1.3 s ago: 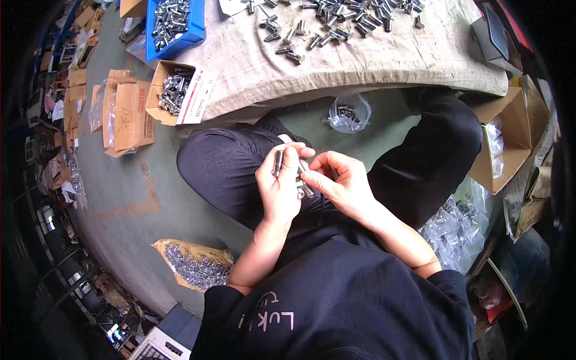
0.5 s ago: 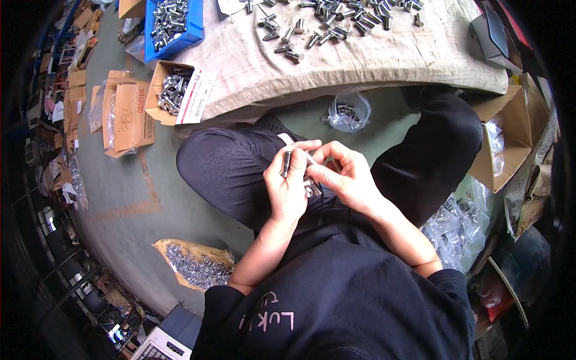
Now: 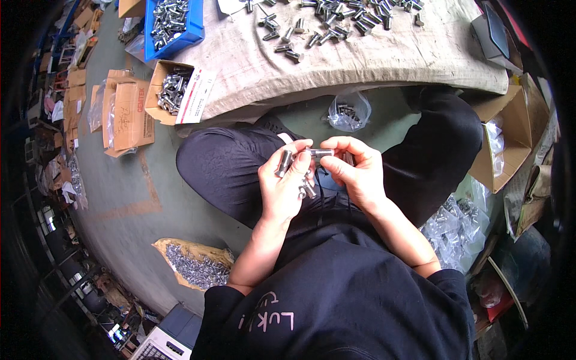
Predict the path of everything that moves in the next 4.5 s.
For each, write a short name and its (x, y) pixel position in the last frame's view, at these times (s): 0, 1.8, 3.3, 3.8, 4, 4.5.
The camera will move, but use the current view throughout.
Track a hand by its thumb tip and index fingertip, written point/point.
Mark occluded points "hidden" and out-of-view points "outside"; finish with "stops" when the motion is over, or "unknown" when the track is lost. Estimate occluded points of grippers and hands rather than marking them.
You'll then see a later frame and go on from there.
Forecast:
steel bolt: (320, 153) (317, 156) (319, 160) (315, 159) (338, 162) hidden
left hand: (305, 153)/(309, 144) (306, 164)/(308, 148) (300, 156)/(310, 159) (293, 149)/(308, 169) (287, 145)/(310, 161) (289, 147)/(302, 140)
right hand: (325, 158)/(325, 146) (328, 161)/(323, 150) (325, 164)/(321, 151) (323, 162)/(318, 152) (346, 156)/(338, 152) (309, 176)/(306, 166)

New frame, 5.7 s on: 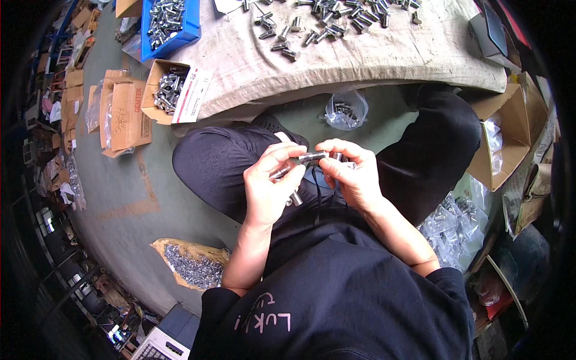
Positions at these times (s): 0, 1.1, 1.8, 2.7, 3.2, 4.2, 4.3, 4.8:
handful of steel bolts: (292, 193) (293, 192) (291, 191) (296, 184) (293, 182) (299, 191) (298, 182) (292, 168)
steel bolt: (313, 157) (315, 159) (316, 158) (333, 175) hidden hidden hidden hidden
steel bolt: hidden hidden hidden hidden hidden (318, 161) (324, 163) (333, 171)
left hand: (297, 165)/(298, 146) (295, 156)/(305, 154) (303, 162)/(303, 149) (288, 148)/(302, 132) (296, 169)/(305, 138) (305, 157)/(315, 149) (315, 165)/(314, 142) (308, 156)/(306, 147)
right hand: (321, 162)/(318, 151) (320, 164)/(316, 152) (320, 165)/(316, 151) (337, 153)/(326, 159) (320, 164)/(314, 163) (330, 153)/(318, 150) (332, 151)/(319, 149) (329, 148)/(321, 150)

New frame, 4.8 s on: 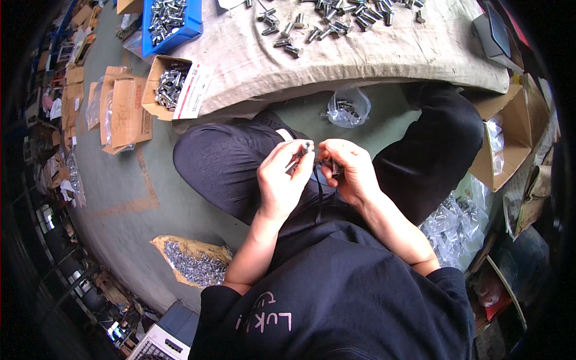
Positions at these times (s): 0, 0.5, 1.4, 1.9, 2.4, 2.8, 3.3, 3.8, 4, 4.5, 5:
handful of steel bolts: (294, 165) (295, 172) (295, 173) (307, 163) (303, 152) (309, 145) (305, 161) (294, 163) (292, 161) (303, 156) (293, 157)
steel bolt: (305, 149) (313, 157) (324, 155) hidden hidden hidden hidden hidden hidden hidden hidden
steel bolt: hidden hidden hidden hidden hidden hidden (329, 145) (326, 148) (326, 147) (342, 158) hidden
left hand: (310, 154)/(308, 144) (311, 160)/(309, 148) (315, 165)/(316, 153) (303, 156)/(306, 148) (296, 136)/(311, 140) (295, 127)/(314, 127) (294, 139)/(310, 139) (316, 154)/(314, 140) (313, 155)/(311, 139) (292, 143)/(305, 125) (279, 137)/(292, 126)
right hand: (332, 145)/(323, 147) (323, 159)/(319, 150) (329, 154)/(323, 144) (353, 106)/(351, 105) (345, 115)/(347, 110) (326, 142)/(325, 129) (335, 149)/(331, 140) (333, 155)/(329, 137) (333, 154)/(328, 136) (350, 140)/(342, 140) (327, 154)/(323, 146)

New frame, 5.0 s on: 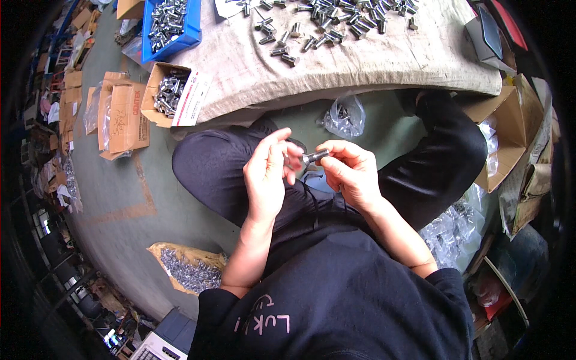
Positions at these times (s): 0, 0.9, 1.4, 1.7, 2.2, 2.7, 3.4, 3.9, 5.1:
handful of steel bolts: (290, 163) (284, 168) (292, 158) (304, 157) (309, 157) (311, 156) (311, 158) (347, 156) hidden
left hand: (276, 144)/(289, 133) (305, 161)/(304, 149) (255, 140)/(298, 132) (267, 151)/(302, 133) (303, 161)/(300, 144) (300, 161)/(298, 147) (304, 163)/(300, 151) (328, 156)/(328, 128) (307, 58)/(266, 24)
right hand: (323, 160)/(319, 153) (324, 161)/(318, 149) (311, 172)/(316, 166) (304, 168)/(309, 156) (319, 164)/(316, 151) (321, 161)/(316, 149) (321, 162)/(316, 151) (346, 128)/(337, 137) (360, 124)/(353, 114)

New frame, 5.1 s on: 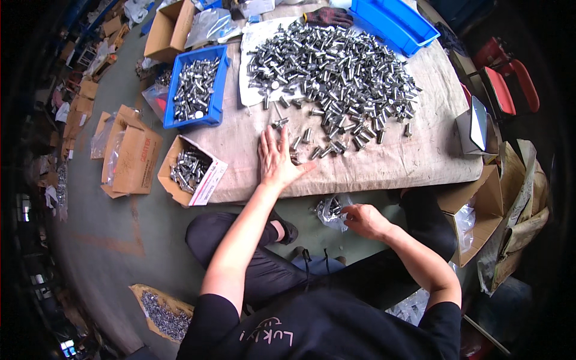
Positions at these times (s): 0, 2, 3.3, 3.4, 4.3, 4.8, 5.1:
second handful of steel bolts: hidden (317, 125) (298, 116) (299, 115) (316, 98) (297, 190) (291, 224)
steel bolt: hidden hidden hidden hidden hidden (309, 187) (314, 224)
left hand: (313, 163)/(283, 125) (334, 134)/(329, 124) (290, 95)/(299, 95) (291, 93)/(300, 94) (319, 99)/(316, 98) (305, 188)/(311, 186) (308, 227)/(310, 219)
right hand: (349, 224)/(344, 213) (332, 236)/(330, 231) (327, 242)/(325, 238) (326, 241)/(324, 237) (326, 236)/(324, 232) (329, 201)/(321, 192) (319, 233)/(313, 214)

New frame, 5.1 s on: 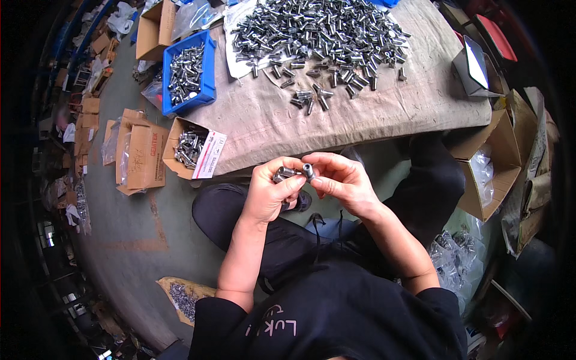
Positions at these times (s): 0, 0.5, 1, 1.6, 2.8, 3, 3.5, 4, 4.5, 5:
second handful of steel bolts: (285, 175) (298, 204) (301, 221) (304, 228) (306, 224) (300, 227) (291, 221) (300, 227) (307, 234) (309, 231)
steel bolt: (309, 172) (316, 198) (314, 215) (317, 223) (327, 213) (343, 214) (340, 218) (335, 231) stops
left hand: (303, 176)/(305, 168) (303, 198)/(305, 190) (302, 217)/(304, 208) (314, 230)/(308, 219) (322, 231)/(316, 209) (318, 234)/(318, 214) (300, 226)/(302, 208) (305, 223)/(306, 192) (312, 228)/(313, 192) (313, 240)/(312, 188)
right hand: (315, 180)/(306, 161) (313, 204)/(310, 190) (309, 225)/(306, 209) (311, 238)/(306, 219) (320, 207)/(320, 210) (341, 193)/(335, 202) (316, 218)/(310, 212) (311, 226)/(315, 216) (312, 233)/(310, 221) (313, 234)/(309, 224)

